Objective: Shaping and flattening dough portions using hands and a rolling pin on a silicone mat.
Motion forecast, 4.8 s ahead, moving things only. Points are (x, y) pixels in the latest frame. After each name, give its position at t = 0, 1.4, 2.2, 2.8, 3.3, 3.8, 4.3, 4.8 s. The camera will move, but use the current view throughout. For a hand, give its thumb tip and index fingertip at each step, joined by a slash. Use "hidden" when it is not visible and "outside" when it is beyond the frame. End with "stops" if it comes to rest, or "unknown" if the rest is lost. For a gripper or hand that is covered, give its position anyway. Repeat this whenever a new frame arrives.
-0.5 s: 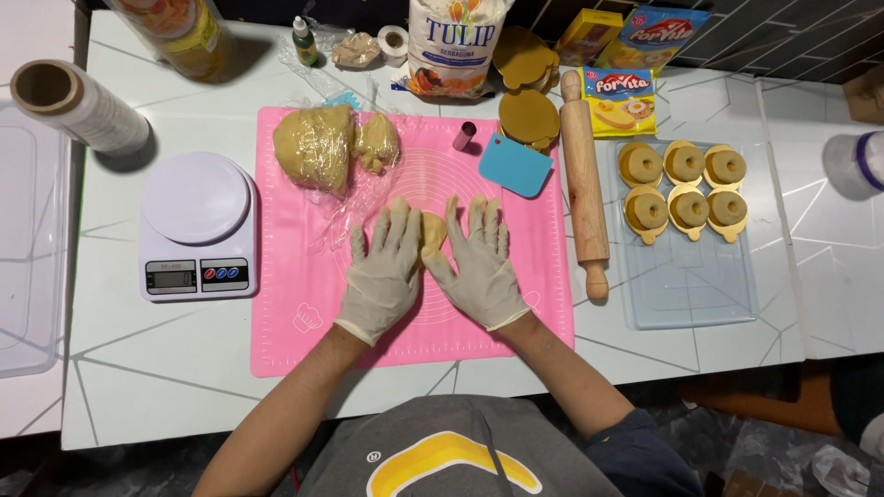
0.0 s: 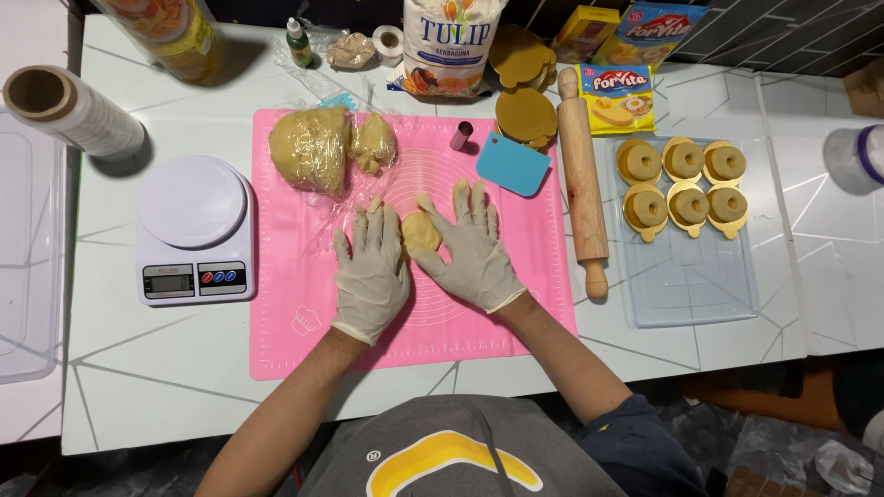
left hand: (400, 254)/(392, 209) (378, 260)/(376, 200) (389, 254)/(404, 204) (400, 258)/(415, 214) (405, 259)/(418, 216) (421, 266)/(429, 220) (418, 264)/(429, 219) (406, 259)/(405, 211)
right hand: (409, 253)/(419, 197) (395, 284)/(394, 233) (415, 287)/(427, 234) (410, 282)/(430, 227) (408, 277)/(431, 221) (417, 278)/(443, 219) (428, 264)/(446, 211) (410, 254)/(424, 198)

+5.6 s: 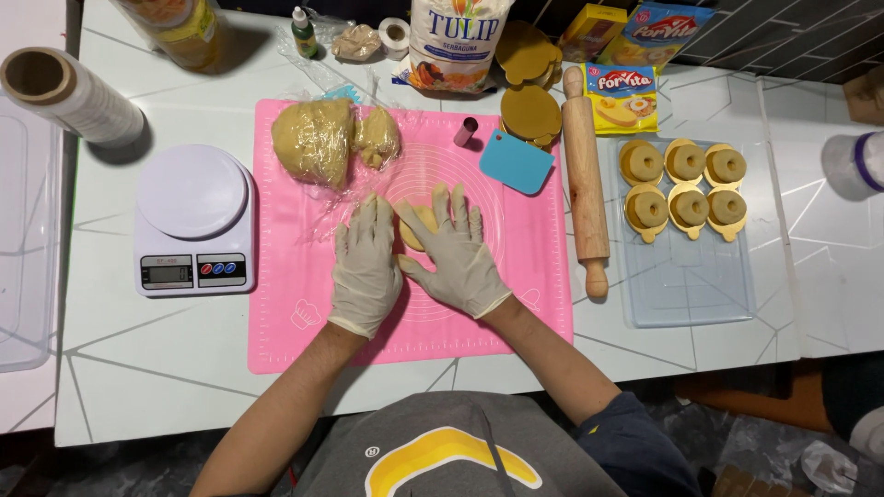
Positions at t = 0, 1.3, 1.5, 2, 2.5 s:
left hand: (386, 254)/(384, 200) (385, 253)/(392, 199) (388, 252)/(393, 200) (391, 254)/(397, 202) (446, 263)/(439, 216)
right hand: (398, 261)/(404, 207) (416, 282)/(425, 232) (416, 277)/(433, 225) (417, 275)/(445, 217) (489, 208)/(500, 169)

